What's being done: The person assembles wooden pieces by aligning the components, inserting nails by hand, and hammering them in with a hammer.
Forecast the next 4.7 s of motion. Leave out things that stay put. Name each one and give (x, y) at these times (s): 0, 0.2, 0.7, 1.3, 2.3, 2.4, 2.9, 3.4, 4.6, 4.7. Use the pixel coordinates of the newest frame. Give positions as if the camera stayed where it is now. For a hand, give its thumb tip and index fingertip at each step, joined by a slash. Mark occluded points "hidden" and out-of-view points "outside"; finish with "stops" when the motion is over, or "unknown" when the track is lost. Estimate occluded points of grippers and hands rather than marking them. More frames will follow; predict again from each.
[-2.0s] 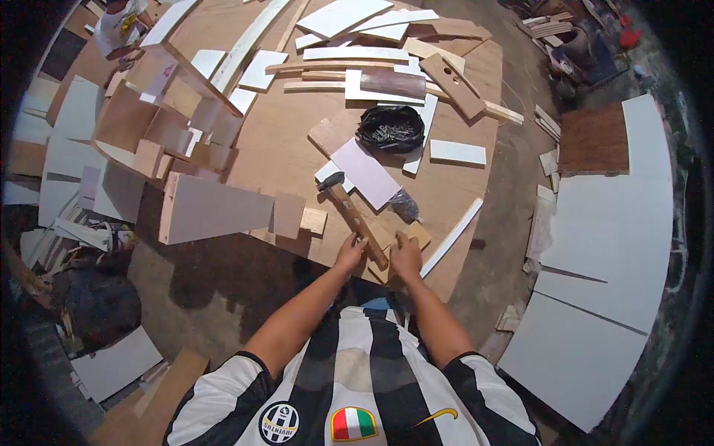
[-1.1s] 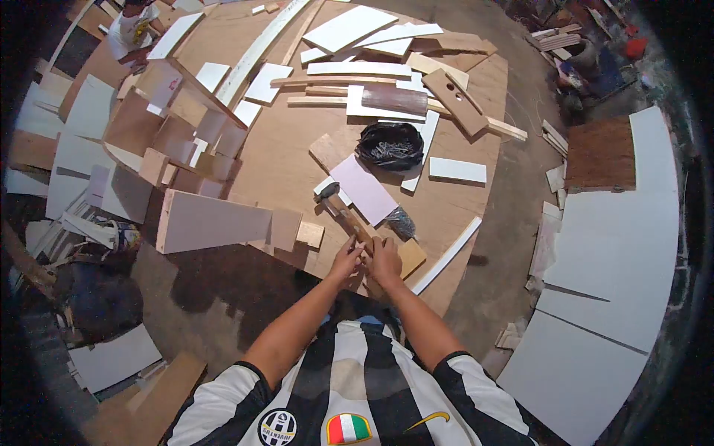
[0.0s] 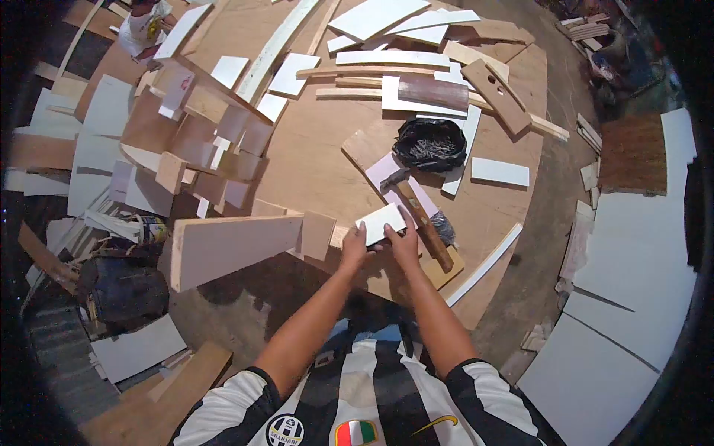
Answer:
small white wood block: (380, 223) (377, 237) (368, 240) (376, 230) stops
rectangular plywood block: (442, 270) (442, 270) (442, 270) (442, 270) (429, 276) (426, 288) (424, 300) (436, 264) (445, 276) (445, 276)
left hand: (362, 222)/(370, 229) (358, 238)/(362, 244) (336, 270)/(335, 256) (388, 257)/(377, 244) (407, 293)/(392, 288) (410, 309)/(399, 302) (412, 311)/(400, 308) (431, 281)/(425, 280) (512, 232)/(510, 229) (511, 207)/(512, 204)
right hand: (385, 226)/(397, 209) (379, 235)/(398, 221) (385, 236)/(392, 233) (414, 258)/(422, 246) (449, 287)/(463, 255) (450, 292)/(455, 266) (469, 306)/(462, 301) (489, 271)/(481, 246) (525, 227)/(516, 201) (520, 204)/(510, 178)

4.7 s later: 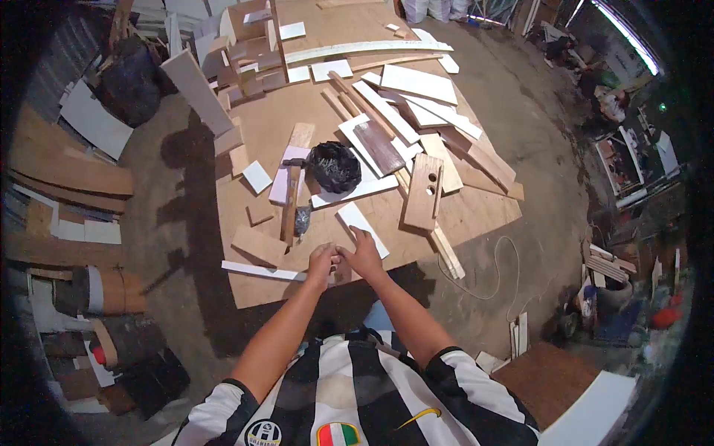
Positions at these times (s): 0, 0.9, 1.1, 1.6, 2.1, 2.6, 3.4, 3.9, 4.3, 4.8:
rectangular plywood block: (259, 245) (259, 245) (259, 245) (259, 245) (259, 245) (259, 245) (259, 245) (250, 247) (219, 211) (175, 204)
plywood panel with one white face: hidden (379, 125) (392, 117) (412, 105) (406, 118) stops
dark brown rectangular sheet: (379, 146) (388, 130) (394, 119) hidden hidden hidden hidden hidden hidden hidden
left hand: (332, 244)/(338, 247) (389, 136)/(387, 149) (406, 123)/(402, 137) (382, 170)/(366, 170) (349, 180)/(329, 184) (322, 234)/(313, 232) (251, 264)/(249, 264) (235, 245)/(245, 255) (202, 216)/(213, 213) (153, 214)/(161, 199)
right hand: (340, 249)/(353, 226) (400, 156)/(404, 135) (411, 152)/(413, 125) (428, 123)/(435, 124) (417, 145)/(423, 146) (345, 213)/(351, 198) (259, 246)/(264, 229) (252, 245)/(256, 237) (224, 221)/(218, 207) (183, 203)/(205, 195)

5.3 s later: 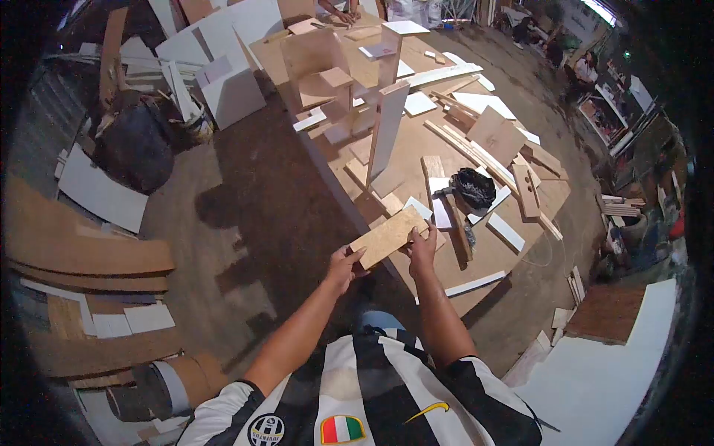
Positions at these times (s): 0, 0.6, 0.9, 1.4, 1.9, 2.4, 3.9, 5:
small white wood block: (419, 207) (419, 207) (419, 207) (419, 207) (419, 207) (419, 207) (421, 217) (394, 156)
rectangular plywood block: (388, 236) (392, 178) (392, 170) (391, 171) (395, 198) (408, 215) (450, 247) (450, 247)
pencil: hidden hidden hidden (358, 175) hidden hidden (408, 212) (374, 127)
left hand: (362, 248)/(362, 246) (368, 183)/(368, 190) (374, 167)/(372, 173) (366, 177)/(364, 174) (378, 192)/(383, 201) (407, 206)/(409, 208) (415, 212)/(402, 208) (371, 160)/(386, 138)
right hand: (413, 228)/(423, 220) (413, 168)/(419, 165) (410, 161)/(415, 157) (398, 169)/(399, 168) (399, 204)/(400, 199) (424, 223)/(432, 206) (419, 217)/(431, 222) (397, 154)/(395, 159)

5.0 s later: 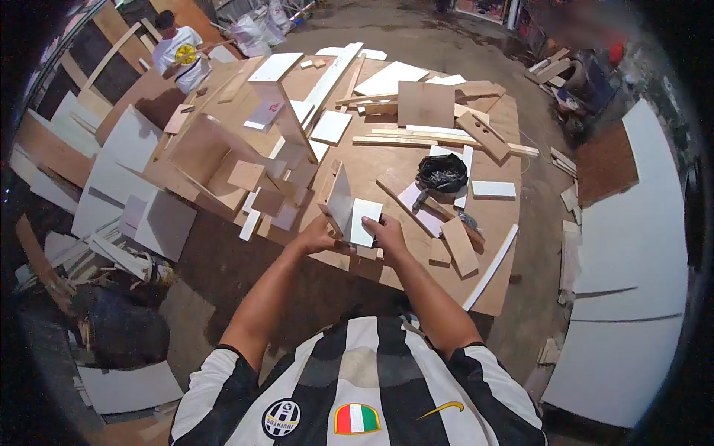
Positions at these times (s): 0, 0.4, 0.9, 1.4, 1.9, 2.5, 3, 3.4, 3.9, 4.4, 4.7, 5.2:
long wooden plank assembly with crosspieces: (339, 212) (338, 204) (339, 203) (339, 202) (337, 204) (335, 202) (332, 213) (333, 218) (333, 220) (340, 224) (351, 222) (379, 211)
left hand: (349, 247)/(343, 209) (342, 245)/(347, 222) (339, 241)/(345, 224) (344, 235)/(347, 217) (344, 242)/(349, 221) (350, 243)/(353, 216) (344, 251)/(348, 229) (341, 256)/(346, 237) (339, 260)/(343, 243) (347, 257)/(353, 231) (355, 255)/(340, 206) (377, 236)/(367, 201)
right hand: (365, 218)/(365, 220) (363, 213)/(362, 217) (363, 214)/(361, 215) (366, 210)/(364, 213) (364, 212)/(363, 216) (362, 213)/(361, 216) (361, 219)/(360, 221) (360, 224)/(360, 225) (360, 226)/(360, 226) (361, 226)/(358, 226) (360, 226)/(353, 229) (371, 225)/(372, 217)

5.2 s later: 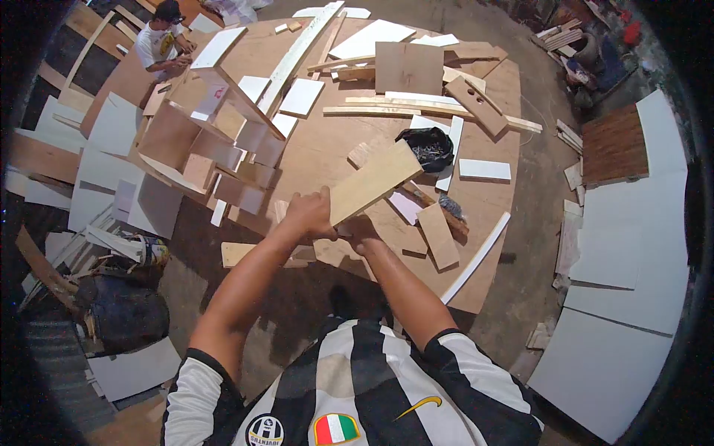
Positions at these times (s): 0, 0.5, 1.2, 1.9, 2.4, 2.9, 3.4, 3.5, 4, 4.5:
long wooden plank assembly with crosspieces: (338, 204) (346, 206) (358, 219) (356, 217) (355, 215) (345, 230) stops
left hand: (332, 236)/(323, 195) (357, 229)/(340, 188) (364, 232)/(351, 200) (362, 233)/(351, 198) (362, 232)/(349, 199) (358, 202)/(343, 179) (373, 269)/(362, 260) (380, 256)/(363, 245) (382, 240)/(374, 239) (379, 243)/(375, 240)
right hand: (327, 222)/(333, 208) (351, 200)/(351, 198) (380, 233)/(379, 229) (372, 240)/(376, 236) (370, 238)/(374, 235) (372, 238)/(376, 236) (374, 241)/(381, 234) (382, 242)/(387, 232) (377, 224)/(355, 198) (377, 225)/(355, 200)

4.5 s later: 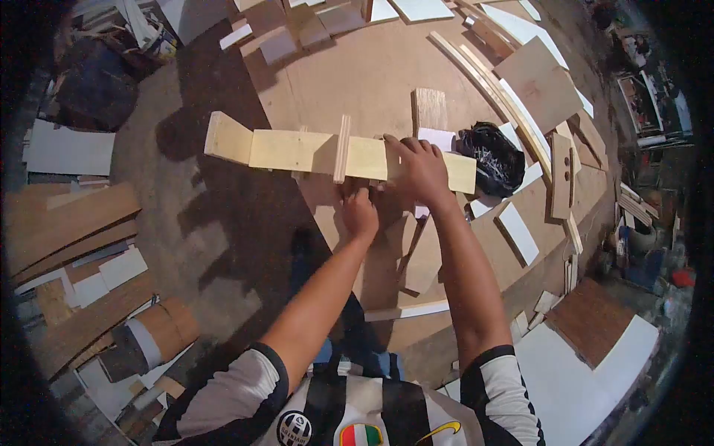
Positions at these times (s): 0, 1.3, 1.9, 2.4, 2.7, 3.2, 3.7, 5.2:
small white wood block: hidden hidden hidden hidden hidden (376, 188) (360, 186) (362, 191)
long wooden plank assembly with crosspieces: (343, 156) (343, 156) (343, 156) (343, 156) (344, 154) (345, 156) (323, 162) (304, 157)
left hand: (367, 203)/(365, 195) (365, 194)/(360, 192) (374, 220)/(358, 203) (308, 210)/(291, 195) (278, 157)/(284, 150) (280, 151)/(288, 146) (260, 175)/(271, 170) (244, 169)/(253, 164)
right hand: (385, 184)/(389, 135) (386, 187)/(402, 144) (386, 239)/(401, 218) (372, 228)/(400, 208) (359, 185)/(384, 184) (367, 188)/(377, 193) (353, 186)/(362, 187) (375, 190)/(393, 187)

